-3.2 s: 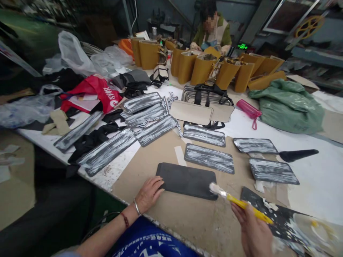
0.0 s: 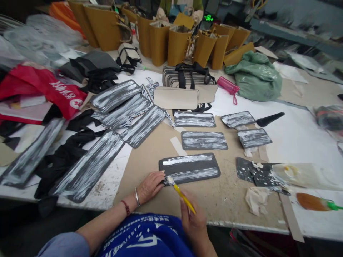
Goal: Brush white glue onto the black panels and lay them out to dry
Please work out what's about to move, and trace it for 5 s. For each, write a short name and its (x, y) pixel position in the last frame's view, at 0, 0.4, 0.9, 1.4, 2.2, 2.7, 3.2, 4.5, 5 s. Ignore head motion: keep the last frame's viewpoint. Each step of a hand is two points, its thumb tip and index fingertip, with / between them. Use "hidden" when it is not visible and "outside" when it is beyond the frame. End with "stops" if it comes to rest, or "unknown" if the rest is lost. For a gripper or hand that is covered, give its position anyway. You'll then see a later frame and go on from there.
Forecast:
yellow-handled glue brush: (181, 194) (183, 173) (234, 168) (227, 168) (222, 177) (219, 182) (218, 184) hidden (209, 179)
black rectangular panel: (190, 168) (190, 168) (190, 168) (190, 168) (190, 168) (193, 169) (194, 171) (128, 174) (121, 174)
left hand: (163, 184)/(166, 180) (163, 184)/(166, 180) (163, 183)/(167, 180) (163, 183)/(167, 181) (164, 181)/(168, 178) (166, 165)/(168, 160) (168, 164)/(170, 162) (95, 186)/(98, 185) (118, 188)/(117, 177)
right hand: (183, 201)/(180, 190) (188, 175)/(186, 172) (238, 168)/(234, 170) (228, 167)/(224, 167) unknown

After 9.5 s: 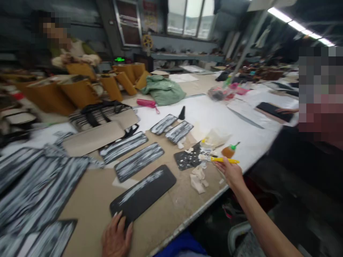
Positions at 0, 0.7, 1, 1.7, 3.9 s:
yellow-handled glue brush: (220, 160) (124, 196) (133, 189) (177, 170) (142, 208)
left hand: (129, 227)/(127, 219) (116, 232)/(119, 221) (116, 231)/(119, 221) (114, 231)/(119, 221) (103, 226)/(106, 218)
right hand: (221, 156)/(220, 160) (123, 194)/(130, 192) (133, 186)/(139, 185) (177, 169)/(179, 171) (141, 212)/(142, 209)

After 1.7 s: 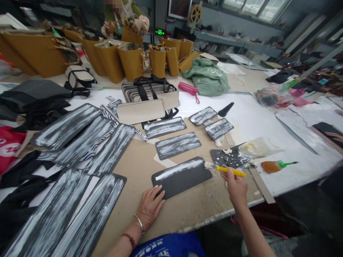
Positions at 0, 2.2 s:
yellow-handled glue brush: (225, 169) (193, 193)
left hand: (161, 199)/(165, 193) (153, 192)/(154, 187)
right hand: (228, 169)/(224, 170) (194, 196)/(190, 193)

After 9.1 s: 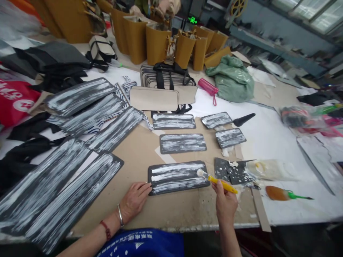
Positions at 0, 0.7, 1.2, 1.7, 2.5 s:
yellow-handled glue brush: (217, 182) (212, 187) (194, 189) (194, 189) (171, 185)
left hand: (144, 193)/(152, 189) (147, 189)/(151, 181) (146, 178)/(150, 167) (150, 170)/(154, 166) (154, 187)/(158, 184)
right hand: (218, 181)/(216, 180) (211, 188)/(210, 185) (196, 189)/(195, 185) (196, 190)/(195, 186) (177, 185)/(176, 182)

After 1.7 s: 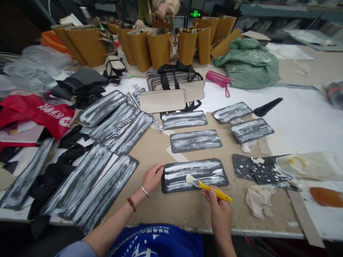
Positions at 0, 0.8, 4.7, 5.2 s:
yellow-handled glue brush: (209, 188) (183, 184) hidden (250, 201)
black rectangular panel: (194, 175) (194, 175) (287, 139) (287, 139)
left hand: (162, 170)/(166, 166) (167, 186)/(171, 183) (228, 160)/(226, 160) (148, 164)/(152, 168)
right hand: (211, 190)/(210, 186) (189, 184)/(188, 181) unknown

